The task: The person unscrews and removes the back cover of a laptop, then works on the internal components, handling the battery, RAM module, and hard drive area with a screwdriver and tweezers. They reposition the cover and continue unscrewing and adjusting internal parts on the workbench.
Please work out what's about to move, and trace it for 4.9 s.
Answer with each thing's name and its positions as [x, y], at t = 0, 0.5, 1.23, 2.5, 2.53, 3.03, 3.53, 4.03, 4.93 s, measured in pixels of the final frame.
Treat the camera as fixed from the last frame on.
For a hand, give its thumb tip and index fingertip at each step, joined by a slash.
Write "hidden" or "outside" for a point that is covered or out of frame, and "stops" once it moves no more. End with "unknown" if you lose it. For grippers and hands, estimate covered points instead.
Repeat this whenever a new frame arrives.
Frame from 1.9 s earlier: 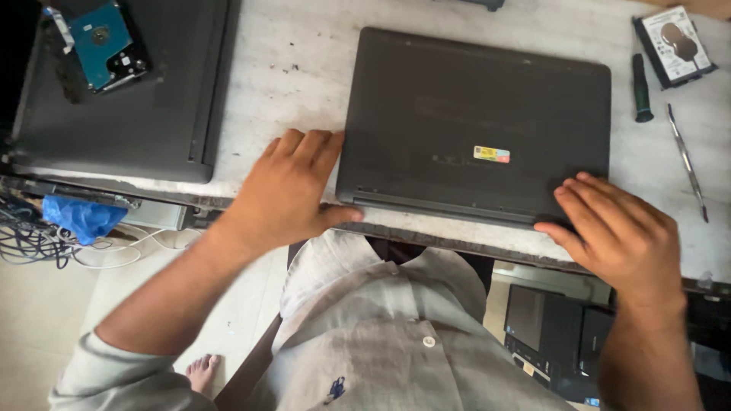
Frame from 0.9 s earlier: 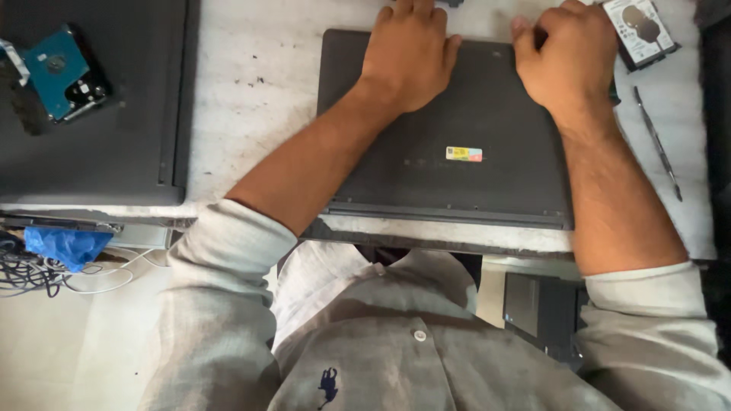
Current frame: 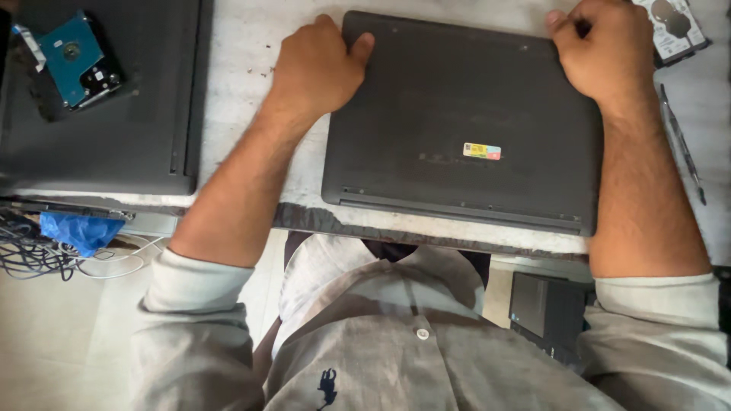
green and black screwdriver: [633, 72] [633, 72] [633, 72] [682, 179] [664, 191] [569, 199] [543, 199] [553, 198] [622, 198]
left hand: [367, 36]/[331, 45] [366, 36]/[331, 39] [355, 38]/[326, 38] [349, 129]/[314, 128] [349, 129]/[313, 128] [352, 130]/[318, 129] [351, 129]/[316, 127] [351, 127]/[317, 126] [345, 124]/[314, 123]
right hand: [562, 24]/[569, 36] [565, 33]/[574, 36] [652, 50]/[666, 51] [689, 194]/[723, 164] [682, 203]/[713, 173] [588, 214]/[595, 183] [525, 221]/[540, 183] [534, 229]/[536, 187] [603, 218]/[628, 192]

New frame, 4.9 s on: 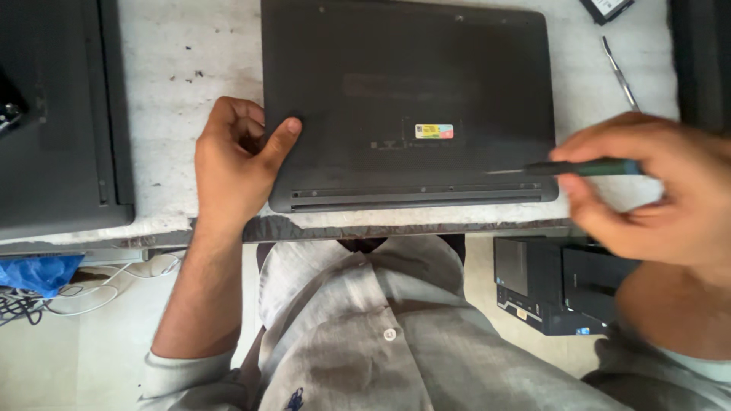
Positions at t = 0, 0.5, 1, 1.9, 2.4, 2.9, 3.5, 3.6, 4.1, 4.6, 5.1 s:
black laptop back cover with sticker: [409, 105] [404, 102] [405, 103] [405, 104] [404, 103] [402, 100] [402, 101] [401, 100] [402, 99] [407, 89] [403, 99]
green and black screwdriver: [568, 168] [613, 186] [618, 185] [601, 185] [606, 189] [589, 186] [602, 182] [607, 182] [606, 182] [668, 143] [724, 108]
left hand: [294, 121]/[260, 124] [287, 118]/[257, 122] [287, 118]/[257, 122] [289, 119]/[258, 122] [287, 120]/[257, 120] [273, 112]/[253, 116] [272, 115]/[254, 114] [272, 112]/[256, 110] [286, 128]/[274, 89] [290, 112]/[279, 52] [284, 125]/[276, 78]
right hand: [562, 182]/[580, 153] [612, 196]/[640, 177] [616, 194]/[646, 174] [600, 186]/[619, 174] [609, 206]/[622, 192] [593, 188]/[609, 166] [617, 181]/[620, 148] [612, 193]/[624, 153] [613, 192]/[625, 146] [667, 181]/[689, 160] [691, 164]/[706, 157]

